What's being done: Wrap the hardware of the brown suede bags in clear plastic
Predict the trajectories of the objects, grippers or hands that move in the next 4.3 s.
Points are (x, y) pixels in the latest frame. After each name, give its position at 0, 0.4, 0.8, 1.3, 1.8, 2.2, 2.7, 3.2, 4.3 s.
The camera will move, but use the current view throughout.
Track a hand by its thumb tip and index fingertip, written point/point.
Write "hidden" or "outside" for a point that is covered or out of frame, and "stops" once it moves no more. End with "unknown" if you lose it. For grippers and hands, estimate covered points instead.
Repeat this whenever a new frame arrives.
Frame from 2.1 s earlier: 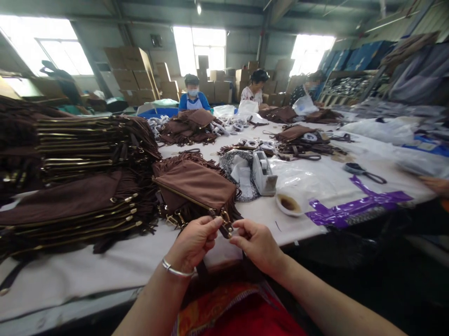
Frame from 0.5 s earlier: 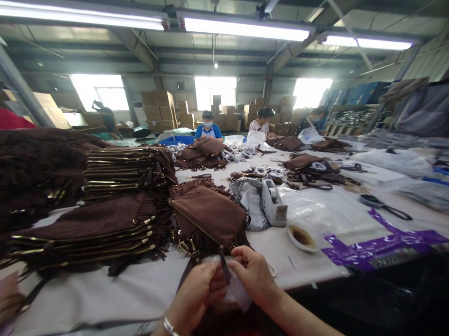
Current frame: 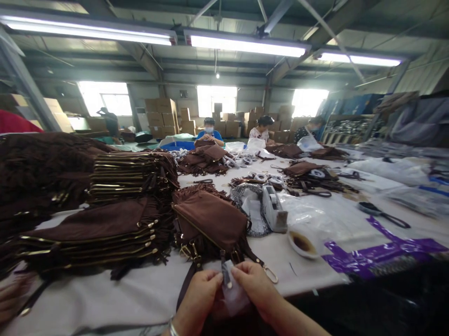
small clear plastic sleeve: (232, 287) (224, 278) (217, 274) (222, 266) (222, 264) (222, 256) (221, 257) (219, 252) (223, 260)
left hand: (227, 273)/(226, 283) (221, 259)/(220, 270) (216, 254)/(215, 265) (220, 250)/(221, 257) (229, 249)/(225, 264) (227, 249)/(220, 256) (224, 254)/(219, 264) (221, 257)/(224, 266) (224, 258)/(224, 271)
right hand: (231, 270)/(232, 278) (226, 268)/(230, 276) (222, 263)/(226, 271) (225, 262)/(230, 270) (227, 260)/(227, 269) (240, 276)/(235, 275) (225, 260)/(224, 264) (223, 256)/(219, 254) (238, 262)/(231, 259)

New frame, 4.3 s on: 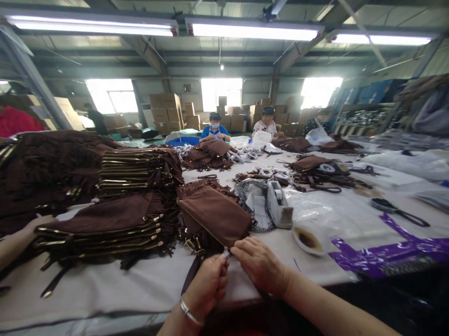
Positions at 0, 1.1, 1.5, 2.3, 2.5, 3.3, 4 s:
right hand: (241, 256)/(233, 253) (290, 210)/(285, 213) (288, 216)/(284, 220) (224, 253)/(229, 264) (223, 253)/(228, 265) (230, 263)/(226, 266) (222, 259)/(223, 273)

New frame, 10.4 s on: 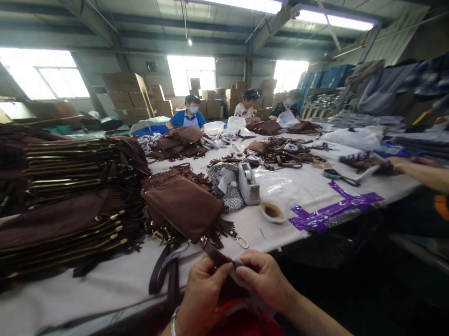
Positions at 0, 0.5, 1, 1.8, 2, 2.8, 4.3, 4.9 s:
long clear plastic sleeve: (253, 290) (246, 295) (241, 278) (231, 275) (228, 273) (231, 277) (216, 265) (220, 263)
left hand: (236, 264)/(236, 261) (203, 241)/(205, 242) (202, 237)/(201, 237) (199, 238)/(199, 238) (192, 235)/(191, 233) (203, 238)/(206, 242) (200, 239)/(204, 247) (205, 239)/(204, 243)
right hand: (236, 270)/(236, 274) (236, 271)/(242, 286) (232, 256)/(239, 271) (210, 239)/(212, 251) (210, 240)/(214, 253) (216, 245)/(219, 260) (203, 238)/(206, 240) (213, 254)/(219, 262)

